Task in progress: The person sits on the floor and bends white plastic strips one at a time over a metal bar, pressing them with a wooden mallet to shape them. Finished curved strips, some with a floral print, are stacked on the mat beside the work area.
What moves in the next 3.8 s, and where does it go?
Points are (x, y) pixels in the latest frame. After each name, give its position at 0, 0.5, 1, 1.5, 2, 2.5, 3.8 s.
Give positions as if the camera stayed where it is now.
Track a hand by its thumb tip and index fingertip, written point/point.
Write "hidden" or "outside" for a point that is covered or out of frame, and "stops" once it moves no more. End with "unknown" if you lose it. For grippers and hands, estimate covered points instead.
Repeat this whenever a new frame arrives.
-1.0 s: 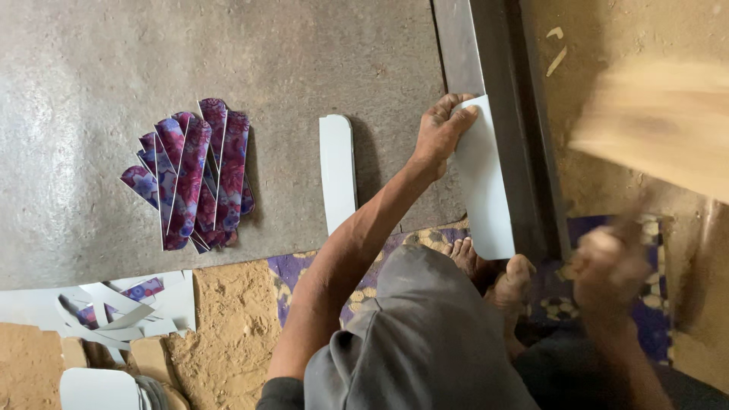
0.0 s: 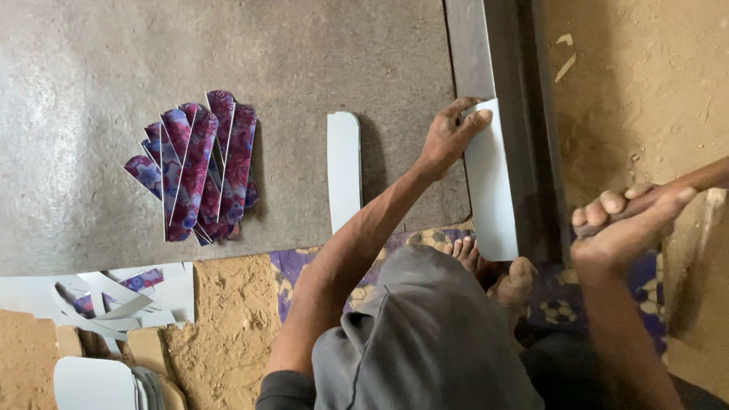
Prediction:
wooden mallet: (700, 179) (651, 156) (678, 313) (576, 229) (696, 196) (679, 147) (677, 165)
white plastic strip: (491, 181) (488, 180) (488, 179) (488, 179) (489, 180) (491, 181) (478, 112)
left hand: (486, 114)/(481, 107) (490, 169)/(476, 121) (493, 170)/(477, 123) (493, 170)/(477, 124) (496, 183)/(480, 125) stops
right hand: (667, 188)/(618, 195) (626, 259)/(609, 262) (682, 302)/(639, 297) (610, 313)/(605, 322) (642, 285)/(610, 282) (628, 233)/(601, 246) (630, 263)/(599, 275)

